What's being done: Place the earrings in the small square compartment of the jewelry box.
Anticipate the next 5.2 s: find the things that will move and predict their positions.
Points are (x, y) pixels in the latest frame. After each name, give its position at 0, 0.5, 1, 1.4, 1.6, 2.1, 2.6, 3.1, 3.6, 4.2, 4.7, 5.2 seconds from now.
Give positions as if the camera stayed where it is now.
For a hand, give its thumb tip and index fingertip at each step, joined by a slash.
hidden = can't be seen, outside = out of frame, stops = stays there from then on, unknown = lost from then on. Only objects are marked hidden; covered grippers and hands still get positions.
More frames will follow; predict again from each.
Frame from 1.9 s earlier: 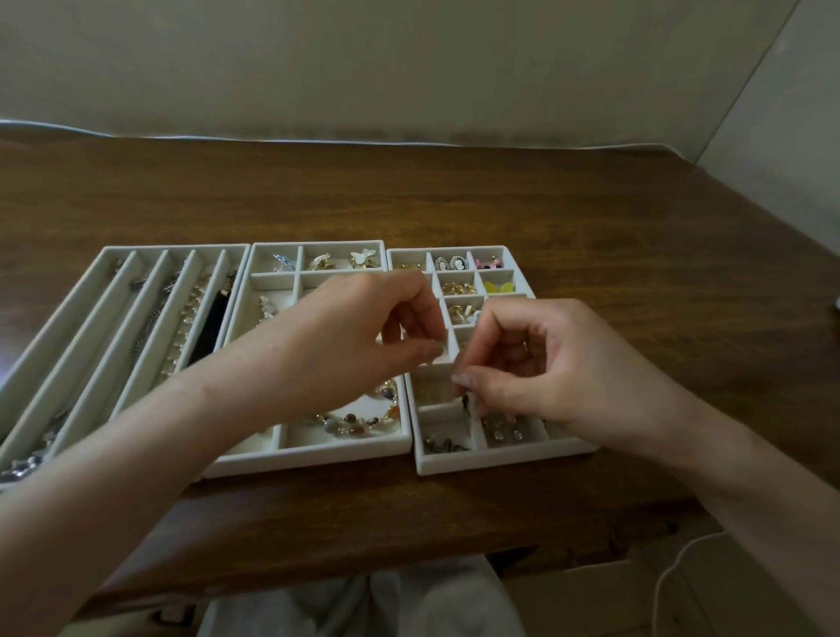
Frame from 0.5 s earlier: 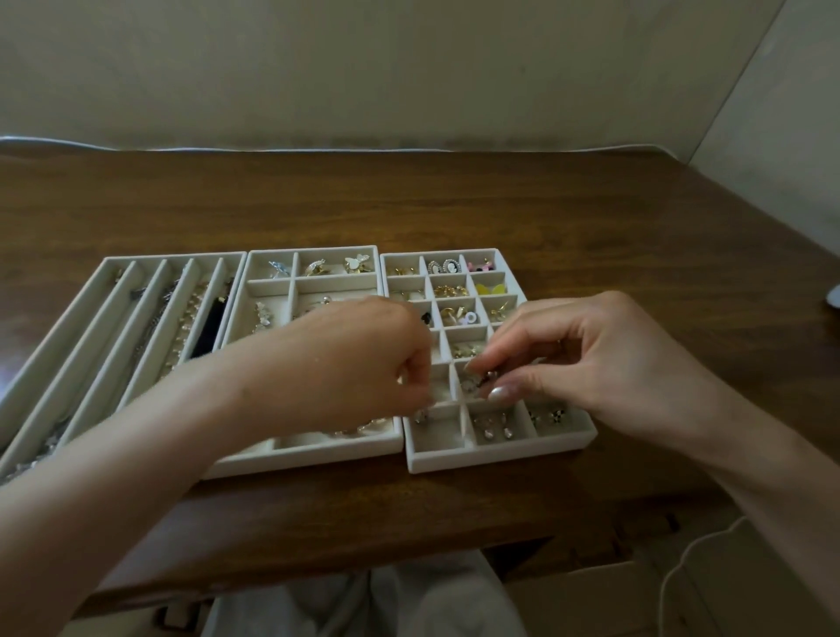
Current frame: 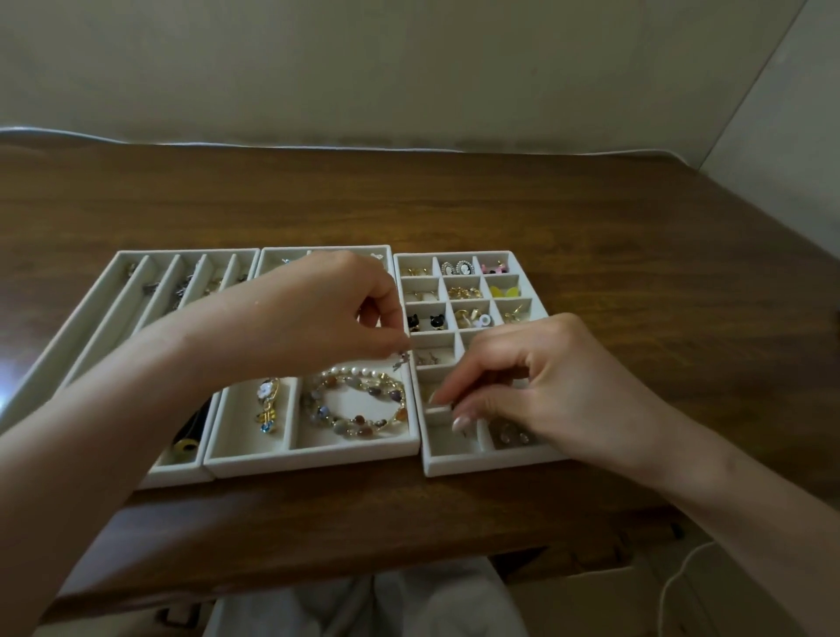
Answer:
dark silver earring: (402, 359) (399, 363) (405, 361) (403, 357) (405, 357) (405, 360) (404, 361) (413, 365) (455, 374) (517, 355) (519, 362) (474, 347)
left hand: (419, 343)/(405, 342) (422, 345)/(402, 344) (424, 339)/(408, 338) (423, 340)/(408, 338) (423, 341)/(408, 339) (423, 343)/(407, 340) (423, 343)/(406, 343) (430, 345)/(414, 344) (472, 367)/(456, 366) (475, 427)/(484, 420) (470, 403)/(479, 403) (490, 375)/(482, 335)
right hand: (446, 415)/(432, 404) (441, 441)/(422, 436) (464, 433)/(429, 426) (454, 438)/(455, 428) (439, 443)/(441, 433) (454, 456)/(451, 450) (434, 443)/(427, 428) (436, 447)/(443, 445) (460, 400)/(436, 368) (502, 374)/(497, 363) (520, 386)/(493, 368) (488, 353)/(469, 352)

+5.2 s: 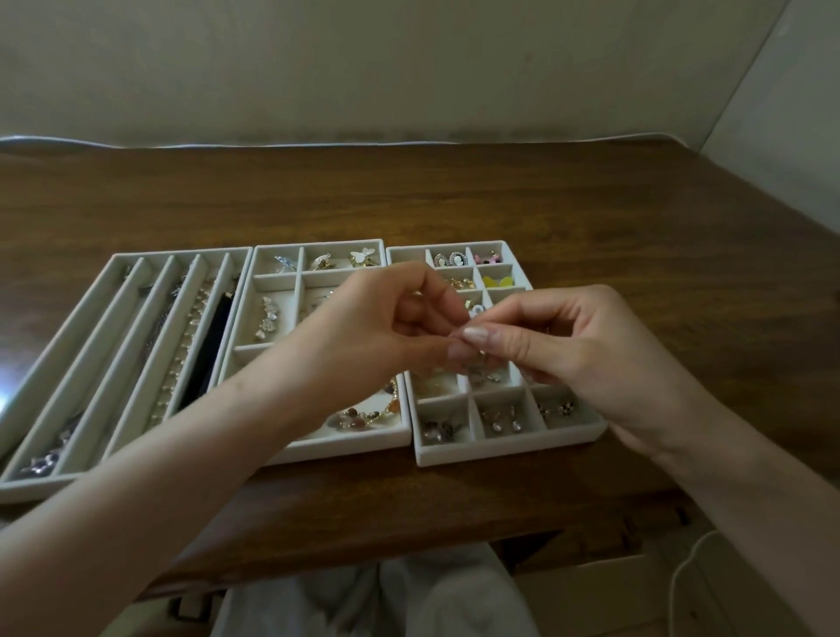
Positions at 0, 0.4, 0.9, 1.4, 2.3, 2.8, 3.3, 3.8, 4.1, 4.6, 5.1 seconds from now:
dark silver earring: (459, 336) (448, 432) (450, 390) (452, 344) (458, 338) (464, 363) (449, 348) (455, 367) (452, 391) (449, 432) (443, 436)
left hand: (476, 363)/(469, 324) (440, 332)/(438, 307) (422, 300)/(427, 297) (441, 368)/(458, 325) (479, 360)/(471, 312) (456, 375)/(457, 362) (449, 371)/(444, 331) (450, 366)/(445, 358) (458, 387)/(446, 381) (460, 422)/(452, 415) (429, 336)/(406, 337)
right hand: (472, 341)/(454, 341) (457, 365)/(447, 345) (432, 441)/(419, 434) (451, 374)/(448, 343) (471, 349)/(459, 333) (479, 370)/(463, 352) (455, 393)/(454, 345) (455, 390)/(447, 364) (462, 402)/(443, 387) (450, 421)/(430, 423) (445, 426)/(430, 433)

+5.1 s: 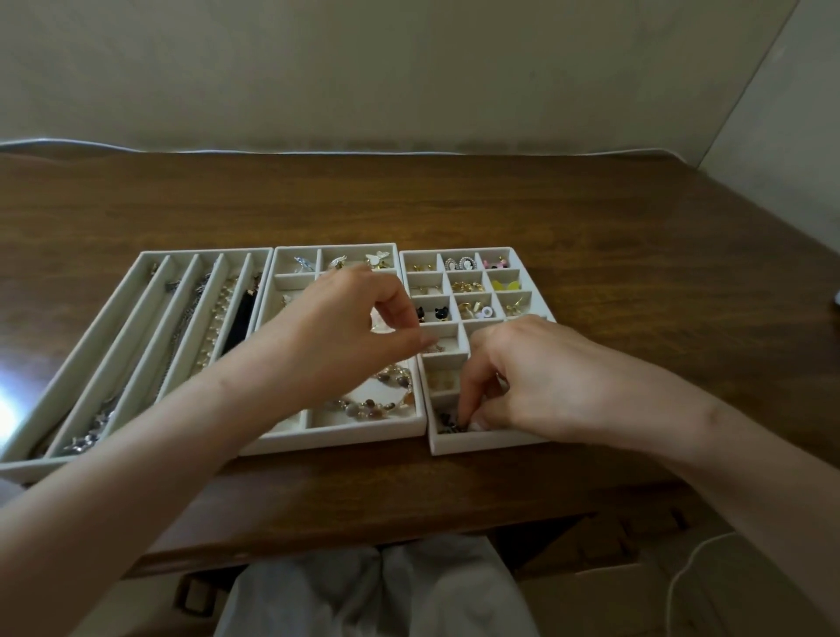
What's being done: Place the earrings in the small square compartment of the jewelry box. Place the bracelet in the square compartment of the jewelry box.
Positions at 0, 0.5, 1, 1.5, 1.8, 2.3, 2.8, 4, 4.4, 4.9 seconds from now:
dark silver earring: (457, 426) (457, 422) (454, 421) (461, 408) (459, 418) stops
left hand: (446, 332)/(425, 332) (432, 339)/(412, 343) (449, 405)/(445, 392) (478, 405)/(475, 393) (460, 390)/(454, 392) (433, 359)/(425, 361) (437, 354)/(430, 357) (270, 279)/(276, 290) (298, 310)/(309, 316) (371, 350)/(359, 321)
right hand: (458, 416)/(444, 423) (448, 415)/(448, 415) (447, 409)/(447, 407) (454, 396)/(457, 389) (452, 407)/(454, 403) (445, 404)/(452, 405) (447, 417)/(442, 408) (395, 347)/(388, 352) (380, 349)/(369, 348) (349, 361)/(361, 349)

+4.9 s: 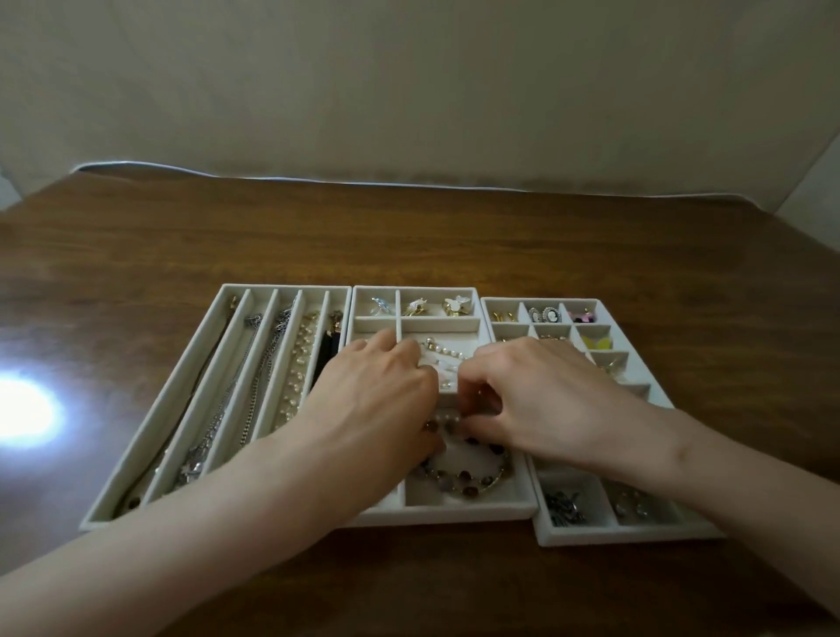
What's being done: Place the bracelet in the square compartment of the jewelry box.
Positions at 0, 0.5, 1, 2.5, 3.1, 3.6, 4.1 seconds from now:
multicolored bead bracelet: (465, 457) (455, 457) (453, 445) (453, 450) (473, 403) (471, 366) (477, 390)
left hand: (464, 412)/(447, 376) (447, 398)/(460, 402) (409, 422)/(425, 453) (434, 381)/(433, 377) (482, 407)/(480, 390) (482, 348)/(459, 375) (465, 392)/(452, 387)
right hand: (441, 423)/(453, 409) (486, 408)/(457, 422) (517, 430)/(477, 454) (441, 417)/(446, 397) (474, 376)/(484, 367) (500, 362)/(484, 347) (504, 386)/(492, 366)

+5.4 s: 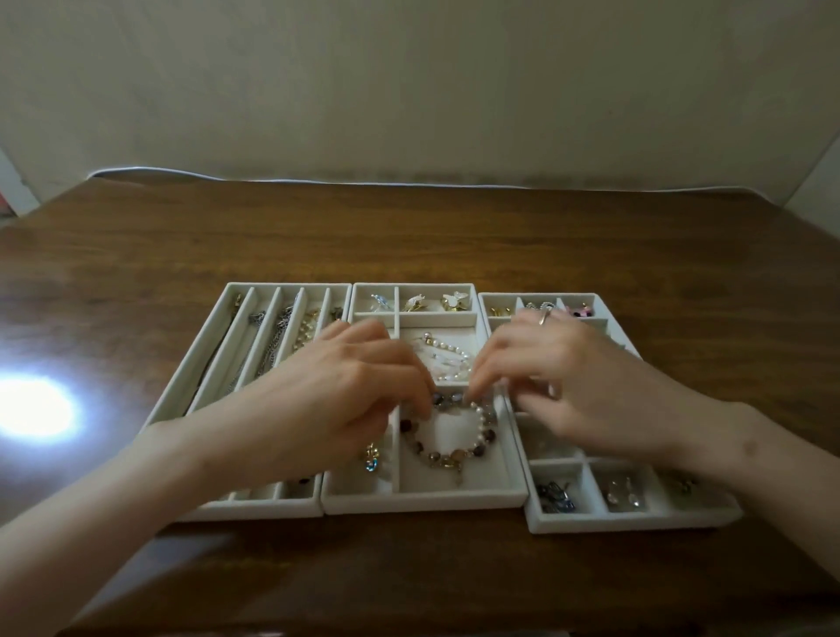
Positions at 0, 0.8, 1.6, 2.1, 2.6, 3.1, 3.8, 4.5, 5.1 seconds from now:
white pearl and pale bead bracelet: (442, 357) (440, 354) (455, 306) (460, 267) (458, 283) (467, 295) (464, 262) (471, 263) (461, 286)
left hand: (389, 393)/(429, 414) (432, 343)/(421, 327) (467, 292)/(455, 296) (458, 261)/(489, 268) (453, 262)/(465, 238) (479, 274)/(489, 246) (465, 251)/(462, 234) (455, 248)/(473, 266) (482, 274)/(480, 295)
right hand: (506, 384)/(465, 402) (436, 336)/(440, 327) (454, 269)/(443, 261) (459, 230)/(451, 212) (479, 273)/(468, 247) (487, 255)/(473, 225) (485, 258)/(478, 235) (486, 254)/(478, 233) (477, 262)/(467, 238)

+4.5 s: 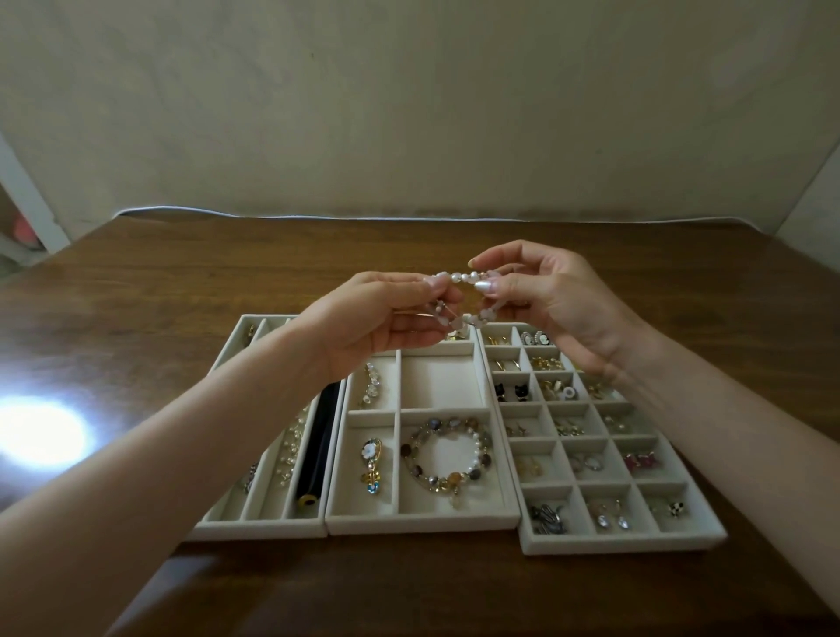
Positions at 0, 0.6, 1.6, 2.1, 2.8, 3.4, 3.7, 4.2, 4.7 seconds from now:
white pearl and pale bead bracelet: (465, 298) (456, 319) (441, 376) (431, 380) (436, 385) (441, 380) stops
left hand: (449, 285)/(467, 300) (474, 308)/(474, 327) (422, 353)/(425, 337) (415, 374)/(430, 381) (396, 368)/(425, 385) (393, 363)/(430, 382) (375, 325)/(404, 337) (419, 319)/(407, 311) (437, 324)/(427, 309)
right hand: (479, 289)/(471, 270) (471, 297)/(461, 275) (455, 358)/(443, 356) (433, 380)/(434, 382) (470, 362)/(435, 379) (488, 357)/(448, 382) (505, 319)/(467, 338) (479, 312)/(455, 325) (447, 318)/(444, 315)

